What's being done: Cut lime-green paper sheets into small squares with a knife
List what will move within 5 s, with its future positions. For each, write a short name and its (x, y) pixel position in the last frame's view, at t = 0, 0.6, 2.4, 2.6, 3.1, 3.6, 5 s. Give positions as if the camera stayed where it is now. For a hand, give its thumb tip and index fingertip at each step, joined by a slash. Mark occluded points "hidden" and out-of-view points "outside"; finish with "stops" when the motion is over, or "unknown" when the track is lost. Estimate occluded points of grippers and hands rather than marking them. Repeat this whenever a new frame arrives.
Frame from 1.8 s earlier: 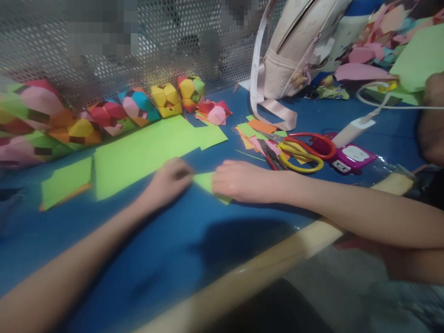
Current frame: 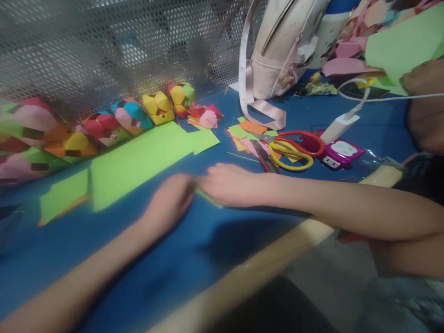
small creased lime-green paper square: (205, 195) (216, 189) (210, 177) (201, 147) (199, 144) (203, 181) (203, 176)
left hand: (190, 190)/(194, 186) (197, 192)/(197, 187) (202, 174)/(196, 171) (202, 153)/(195, 155) (193, 156)/(188, 145) (190, 192)/(197, 188) (195, 186)/(189, 195)
right hand: (210, 190)/(203, 190) (239, 177)/(241, 183) (207, 159)/(216, 161) (198, 148)/(208, 148) (210, 150)/(206, 153) (217, 178)/(217, 182) (216, 173)/(224, 177)

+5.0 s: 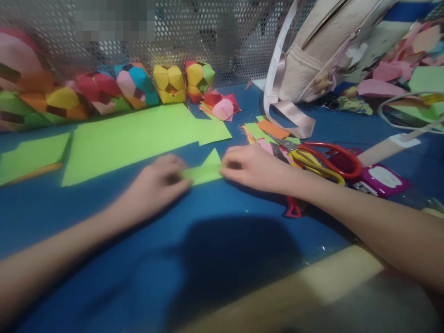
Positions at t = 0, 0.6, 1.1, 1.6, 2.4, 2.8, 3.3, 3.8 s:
small creased lime-green paper square: (205, 171) (205, 171) (205, 172) (207, 171) (209, 169) (201, 165) (191, 165) (196, 165)
red utility knife: (292, 205) (292, 205) (292, 205) (292, 205) (293, 193) (293, 188) (243, 157) (237, 164)
left hand: (192, 181)/(182, 190) (192, 182)/(181, 189) (195, 184)/(204, 184) (181, 191)/(188, 195) (203, 182)/(200, 166) (192, 175)/(192, 165) (192, 179)/(186, 158) (185, 173)/(187, 158)
right hand: (221, 170)/(229, 178) (221, 172)/(228, 177) (217, 169)/(210, 170) (236, 176)/(232, 184) unknown

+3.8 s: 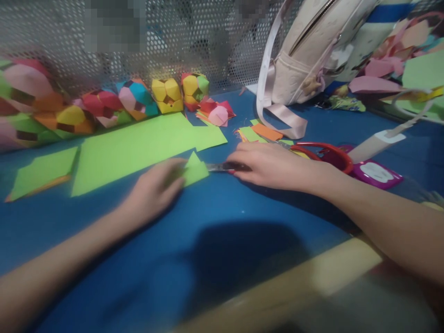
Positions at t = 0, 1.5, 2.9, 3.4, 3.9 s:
red utility knife: (232, 167) (233, 174) (218, 188) (210, 191) (203, 195)
left hand: (183, 179)/(186, 164) (184, 181)/(194, 175) stops
right hand: (235, 171)/(230, 169) (237, 179)/(229, 177) (222, 195)/(218, 193) (215, 199)/(211, 196) (209, 202)/(204, 199)

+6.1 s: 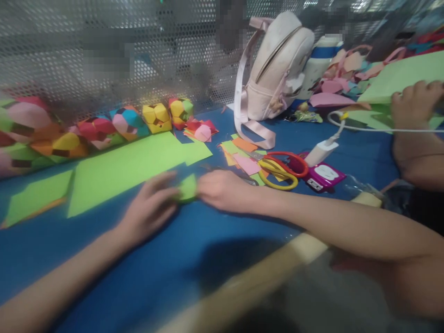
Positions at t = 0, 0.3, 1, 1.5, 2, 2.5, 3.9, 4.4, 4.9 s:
small creased lime-green paper square: (187, 189) (183, 192) (178, 186) (175, 184) (185, 196) (180, 209) (183, 208) (192, 196) (194, 191)
red utility knife: hidden hidden (235, 181) (230, 186) (224, 192) (216, 200) stops
left hand: (173, 201)/(182, 194) (166, 194)/(176, 180) (173, 191)/(174, 181) (164, 186)/(167, 181) (167, 195)/(171, 193) (172, 200)/(179, 198) (180, 196)/(182, 200) (192, 203)/(189, 187) (189, 210)/(194, 189)
right hand: (198, 193)/(200, 198) (197, 197)/(205, 198) (211, 166)/(220, 166) (213, 178)/(211, 173) (193, 190)/(197, 188) (192, 195)/(182, 196) (196, 202)/(182, 199) (200, 182)/(192, 176) (201, 173)/(196, 172)

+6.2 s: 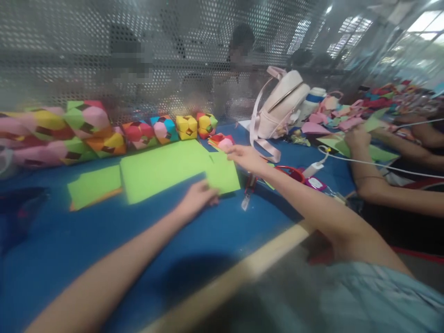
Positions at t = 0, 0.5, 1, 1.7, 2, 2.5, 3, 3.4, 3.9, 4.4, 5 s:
small creased lime-green paper square: (223, 174) (198, 175) (226, 165) (229, 161) (232, 164) (242, 169) (244, 174) (244, 167) (250, 159) (251, 160) (239, 151)
left hand: (220, 191)/(218, 192) (201, 177)/(198, 180) (203, 178)/(200, 183) (200, 175)/(199, 165) (201, 178)/(197, 166) unknown
right hand: (228, 157)/(223, 154) (214, 168)/(213, 165) (222, 161)/(220, 164) (226, 165)/(221, 159) (224, 170)/(218, 163) (224, 170)/(219, 162) (222, 171)/(216, 163) (217, 175)/(217, 174) (220, 171)/(223, 176) (217, 167)/(220, 173) (236, 156)/(233, 151)

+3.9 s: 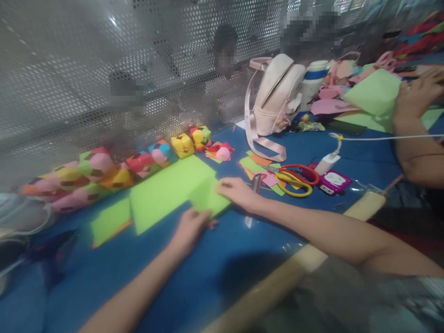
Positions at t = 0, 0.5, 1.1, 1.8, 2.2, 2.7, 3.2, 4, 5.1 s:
small creased lime-green paper square: (209, 199) (209, 199) (211, 179) (224, 172) (225, 173) stops
large lime-green paper sheet: (167, 191) (167, 191) (167, 191) (167, 191) (172, 186) (171, 187) (168, 185) (185, 198) (193, 218)
left hand: (213, 211)/(213, 215) (211, 210)/(211, 220) (213, 208)/(214, 218) (203, 205)/(207, 205) (187, 197)/(183, 193) (182, 199)/(181, 203) (173, 199)/(176, 204) (202, 221)/(205, 222) (171, 201)/(174, 199)
right hand: (214, 190)/(218, 194) (211, 186)/(216, 191) (232, 166)/(229, 161) (236, 161)/(233, 163) (238, 169)/(236, 162) (233, 177)/(232, 180) (236, 174)/(234, 176) (222, 163)/(220, 174) (241, 198)/(228, 191)

